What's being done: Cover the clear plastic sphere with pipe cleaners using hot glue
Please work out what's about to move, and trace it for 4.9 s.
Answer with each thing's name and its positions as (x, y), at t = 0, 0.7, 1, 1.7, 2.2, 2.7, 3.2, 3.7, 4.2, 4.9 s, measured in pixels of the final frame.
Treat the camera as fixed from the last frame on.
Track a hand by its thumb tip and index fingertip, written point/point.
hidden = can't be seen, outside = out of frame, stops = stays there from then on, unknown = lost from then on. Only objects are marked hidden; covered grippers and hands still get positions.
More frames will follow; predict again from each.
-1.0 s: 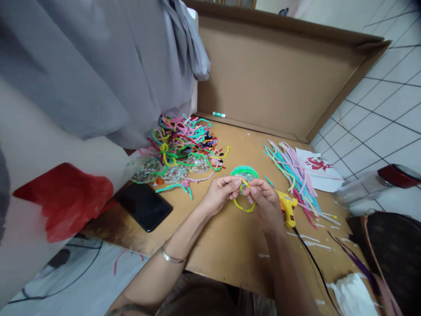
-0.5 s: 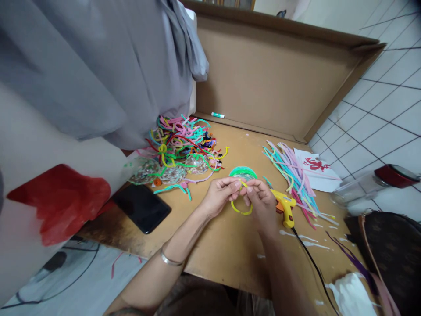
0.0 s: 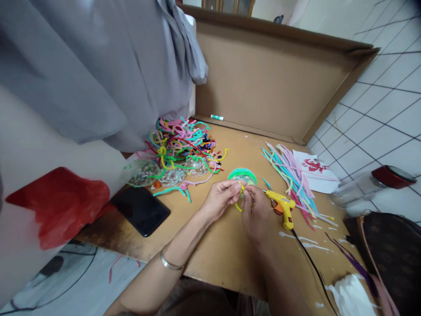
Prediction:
yellow pipe cleaner: (240, 198) (240, 199) (240, 199) (239, 200) (226, 183) (230, 181) (232, 181) (228, 180) (227, 179) (233, 180)
left hand: (244, 185)/(247, 187) (245, 186)/(245, 190) (245, 185)/(242, 192) (244, 185)/(241, 195) (207, 158)/(204, 171) (209, 160)/(207, 174) (213, 162)/(208, 174) (209, 161)/(207, 173) (209, 161)/(207, 172) (216, 164)/(211, 173)
right hand: (247, 191)/(242, 189) (247, 191)/(243, 190) (246, 191)/(244, 190) (243, 193)/(237, 193) (242, 193)/(244, 197) (246, 193)/(246, 193) (249, 192)/(254, 184) (241, 195)/(244, 186) (246, 193)/(239, 186) (253, 190)/(246, 186)

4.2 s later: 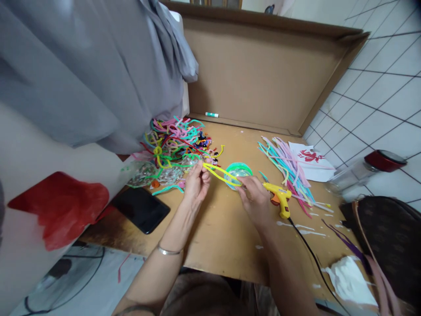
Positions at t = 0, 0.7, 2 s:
left hand: (203, 158)/(202, 168) (211, 160)/(207, 169) (212, 160)/(207, 171)
right hand: (241, 186)/(234, 179) (247, 183)/(241, 179) (251, 182)/(251, 184)

